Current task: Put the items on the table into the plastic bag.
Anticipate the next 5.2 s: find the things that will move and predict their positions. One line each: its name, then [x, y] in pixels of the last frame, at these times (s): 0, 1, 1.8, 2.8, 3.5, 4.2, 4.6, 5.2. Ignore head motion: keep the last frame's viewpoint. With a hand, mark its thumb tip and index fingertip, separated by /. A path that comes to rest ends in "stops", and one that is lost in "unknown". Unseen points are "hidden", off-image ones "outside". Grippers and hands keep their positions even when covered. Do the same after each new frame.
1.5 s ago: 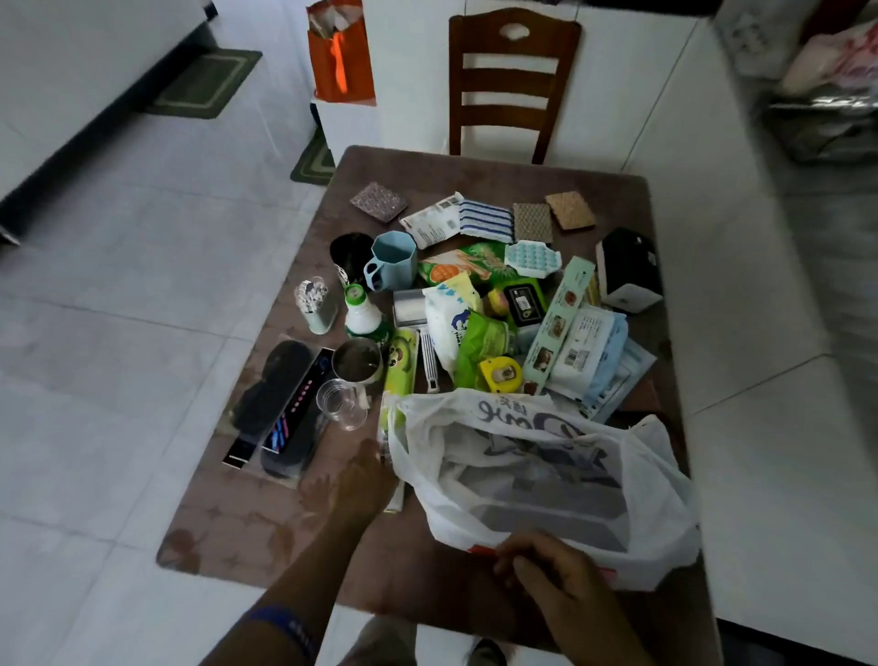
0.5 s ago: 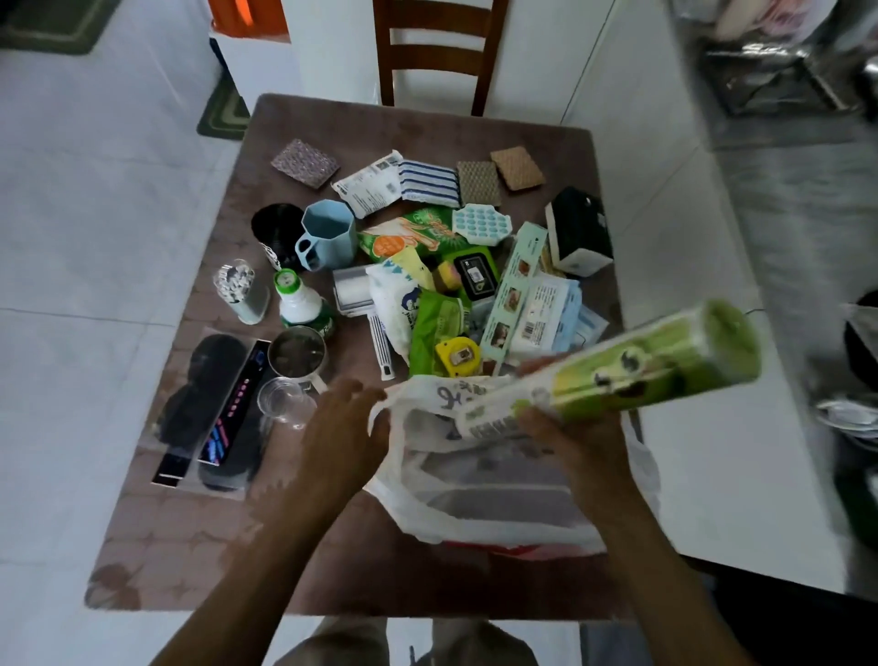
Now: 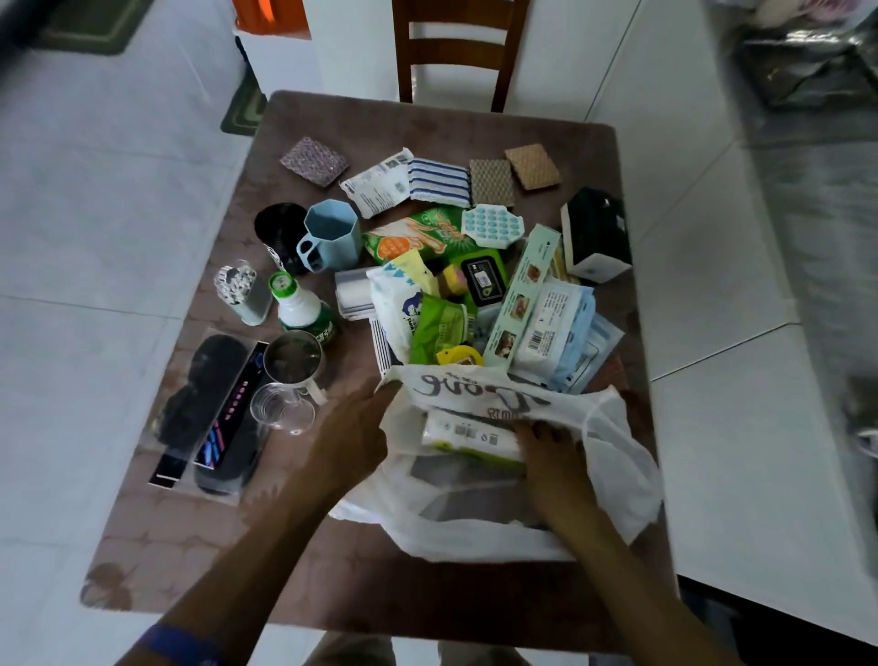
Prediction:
white plastic bag: [501, 467] [500, 489] [520, 486] [497, 488] [478, 484] [466, 495] stops
long pale green box: [521, 297] [591, 219] [477, 469] stops
yellow tape measure: [460, 357] [460, 357] hidden [436, 519] [430, 500] [392, 515] stops
clear plastic cup: [283, 409] [283, 409] [283, 409] [283, 409] [283, 409] [288, 408] [485, 500] [478, 520]
left hand: [372, 439]/[391, 388] [410, 443]/[410, 385] [409, 459]/[433, 404] [393, 480]/[404, 419] [377, 496]/[378, 410] [295, 395]/[252, 374] [395, 432]/[386, 419] [327, 368]/[289, 341]
right hand: [522, 458]/[515, 415] [550, 261]/[584, 251] [496, 372]/[506, 363] [452, 514]/[440, 492] [436, 571]/[439, 490] [454, 463]/[454, 417] [460, 527]/[476, 478] [471, 496]/[477, 486]

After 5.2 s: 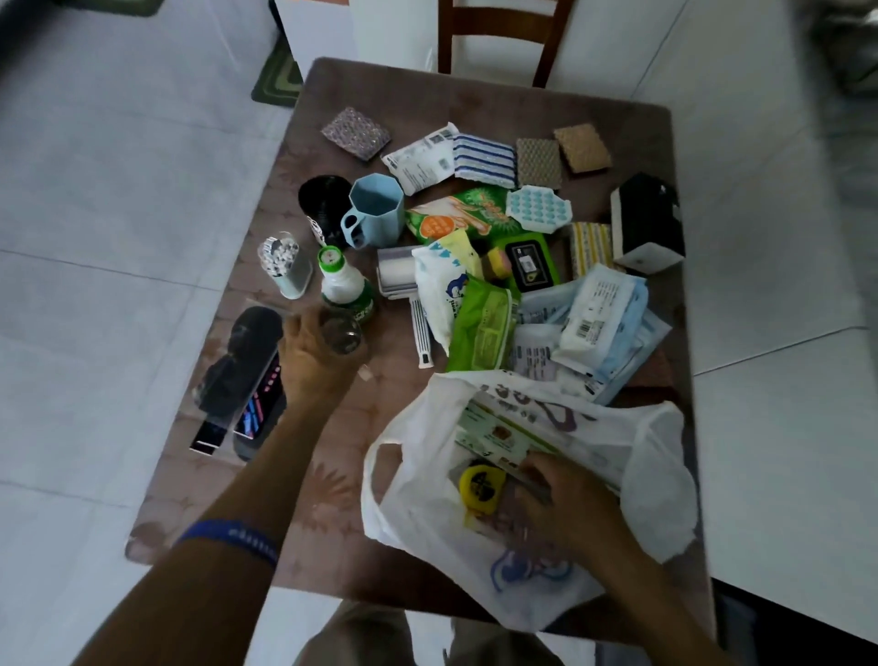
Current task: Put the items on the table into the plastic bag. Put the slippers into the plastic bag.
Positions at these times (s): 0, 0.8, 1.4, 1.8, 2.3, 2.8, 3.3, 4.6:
white plastic bag: [528, 492] [551, 495] [528, 507] [519, 517] [519, 517] [519, 517] [519, 517] [553, 501]
metal mug with pale handle: [338, 335] [475, 494] [460, 495] [456, 484] [456, 484] hidden hidden hidden
packet of black insoles: [235, 367] [235, 367] [235, 367] [235, 367] [242, 352] [451, 365] [544, 486] [535, 519]
packet of black insoles with printed strip: [262, 401] [262, 401] [262, 401] [270, 380] [244, 356] [429, 361] [417, 352] [571, 475]
left hand: [371, 347]/[334, 317] [428, 459]/[424, 421] [419, 486]/[419, 436] [327, 412]/[303, 402] [258, 404]/[257, 387] [436, 429]/[430, 395] [411, 392]/[416, 381] [501, 440]/[514, 405]
right hand: [515, 484]/[520, 475] [472, 492]/[475, 467] [462, 476]/[468, 465] [484, 428]/[487, 437] [472, 448]/[469, 450] [487, 389]/[477, 368] [571, 462]/[550, 453] [655, 455]/[677, 396]

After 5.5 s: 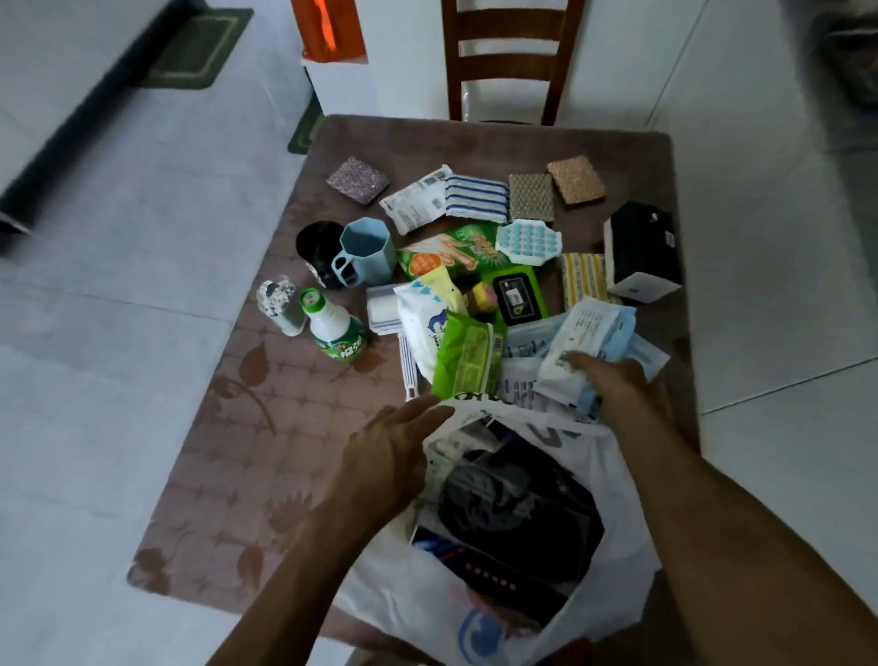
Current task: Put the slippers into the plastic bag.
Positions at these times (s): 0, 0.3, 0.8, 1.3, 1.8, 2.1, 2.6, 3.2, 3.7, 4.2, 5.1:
white plastic bag: [501, 533] [497, 539] [507, 537] [495, 521] [513, 518] [503, 524] [506, 517] [507, 497] [525, 512] [509, 524] [511, 520]
light blue wet wipes pack: [587, 350] [607, 330] [468, 458] [498, 437] stops
flat blue and white packet: [642, 360] [642, 360] [642, 360] [600, 359] [623, 329] [682, 314] [507, 527] [520, 523] stops
white printed pouch with dark contents: [532, 338] [532, 338] [532, 338] [532, 338] [532, 338] [532, 338] [532, 338] [597, 337] [655, 295] [522, 544] [522, 544]
left hand: [415, 453]/[450, 418] [415, 456]/[435, 413] [405, 452]/[460, 406] [428, 447]/[477, 408] [432, 441]/[479, 399] [434, 440]/[477, 397] [416, 432]/[466, 387] [435, 442]/[483, 399] [437, 439]/[479, 393] [429, 457]/[475, 410] [428, 455]/[472, 414]
right hand: [558, 354]/[587, 362] [573, 360]/[597, 326] [493, 523]/[480, 448] [598, 388]/[617, 373] [649, 337]/[650, 334] [713, 322]/[701, 321] [497, 486]/[499, 479] [604, 357]/[613, 356] [670, 324]/[670, 307] [515, 448]/[505, 443] [541, 366]/[534, 364]

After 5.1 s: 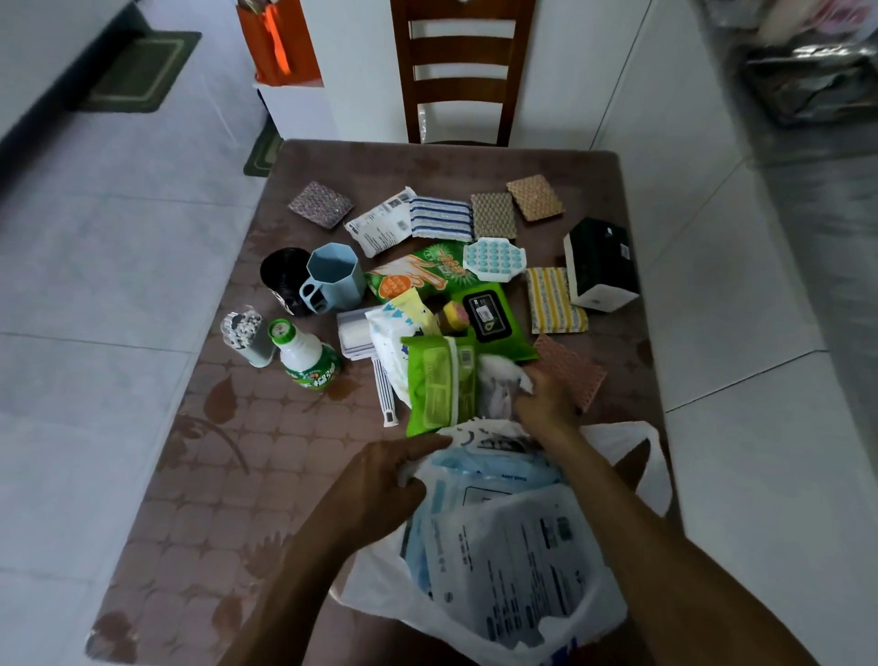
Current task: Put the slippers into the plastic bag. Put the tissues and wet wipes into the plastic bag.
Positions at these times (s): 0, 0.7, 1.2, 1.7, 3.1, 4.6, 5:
white plastic bag: [501, 542] [504, 542] [486, 539] [466, 542] [515, 526] [467, 527] [467, 536]
white printed pouch: [502, 386] [502, 578] stops
lime green wipes pack: [440, 383] [440, 383] [440, 383] [422, 377] [583, 553] [532, 557] [532, 557]
yellow and white wipes pack: [401, 335] [401, 335] [401, 335] [401, 335] [401, 335] [406, 349] [404, 360]
left hand: [412, 483]/[454, 437] [398, 456]/[444, 437] [353, 459]/[406, 425] [352, 475]/[399, 441] [549, 526]/[560, 476] [369, 474]/[398, 419] [361, 478]/[387, 413]
right hand: [516, 382]/[509, 380] [579, 437]/[592, 396] [547, 420]/[535, 403] [425, 401]/[440, 376] [607, 375]/[602, 376] [393, 346]/[421, 298] [387, 367]/[406, 324]

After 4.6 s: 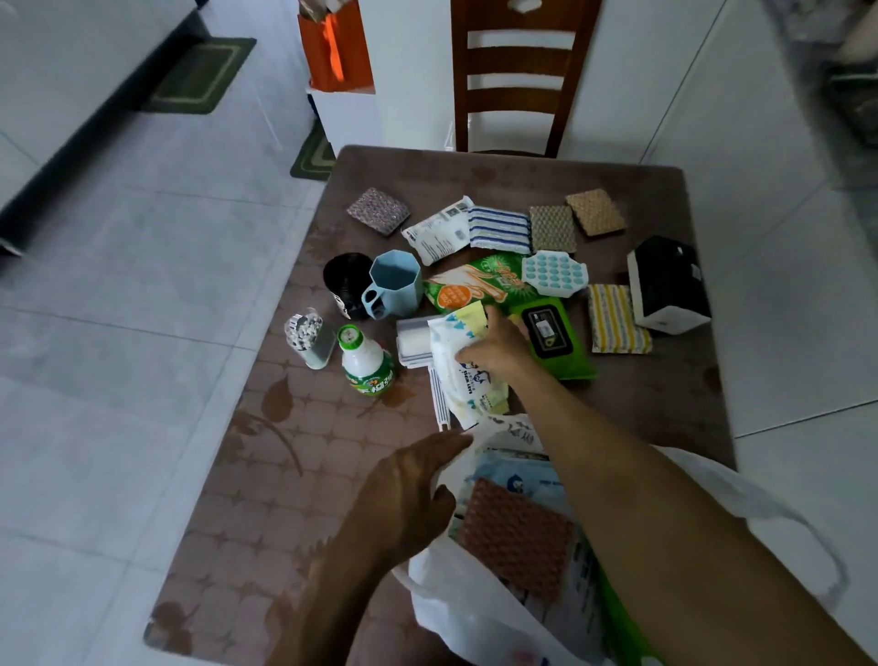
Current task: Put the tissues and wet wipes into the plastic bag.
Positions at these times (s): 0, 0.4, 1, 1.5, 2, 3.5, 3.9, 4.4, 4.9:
white plastic bag: [549, 556] [551, 567] [582, 572] [597, 568] [567, 546] [578, 555] stops
yellow and white wipes pack: [466, 361] [465, 373] [505, 492] [466, 488] [469, 509] stops
green wipes pack with black lid: [551, 336] [551, 336] [551, 336] [551, 336] [548, 340] [558, 483] stops
white and green bottle: [365, 361] [365, 361] [365, 361] [365, 361] [365, 361] [367, 359] [398, 345] [587, 576] [595, 601]
left hand: [441, 490]/[470, 435] [432, 494]/[459, 429] [417, 515]/[451, 428] [457, 521]/[471, 434] [508, 450]/[515, 429] [378, 356]/[359, 325] [397, 318]/[377, 296] [586, 602]/[575, 522] [589, 600]/[577, 590]
right hand: [454, 357]/[482, 310] [450, 379]/[467, 336] [501, 502]/[495, 464] [445, 559]/[416, 530] [550, 334]/[572, 319] [591, 442]/[573, 427] [637, 449]/[636, 424] [611, 653]/[618, 541] [612, 659]/[624, 558]

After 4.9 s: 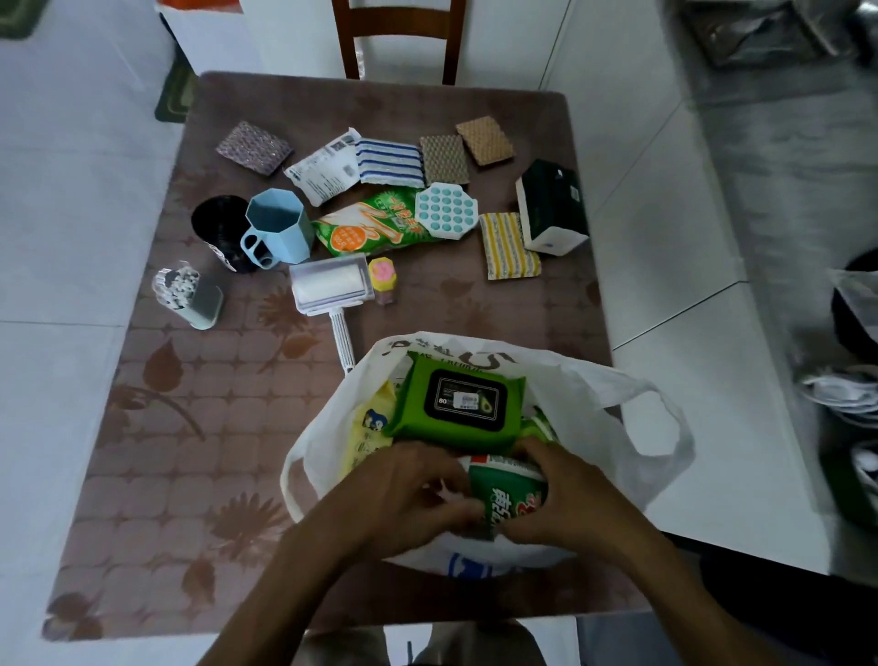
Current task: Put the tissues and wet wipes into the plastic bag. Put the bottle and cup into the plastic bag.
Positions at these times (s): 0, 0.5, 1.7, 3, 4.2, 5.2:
white plastic bag: [480, 453] [480, 453] [471, 468] [440, 413] [468, 438] [472, 422]
green wipes pack with black lid: [460, 404] [432, 428] stops
white and green bottle: [491, 492] [578, 454] [455, 370] stops
white lint roller: [332, 294] [332, 294] [332, 294] [258, 262] [428, 480] [433, 453]
small toothpick jar with yellow lid: [383, 279] [383, 279] [383, 279] [383, 279] [383, 279] [394, 242]
left hand: [474, 487]/[468, 483] [501, 413]/[474, 405] [427, 331]/[453, 312] [278, 271]/[218, 270] [333, 420]/[332, 401] [402, 260]/[375, 245]
right hand: [500, 532]/[510, 450] [563, 494]/[618, 409] [564, 346]/[562, 366] [431, 300]/[442, 263] [482, 492]/[483, 478] [524, 288]/[520, 273]

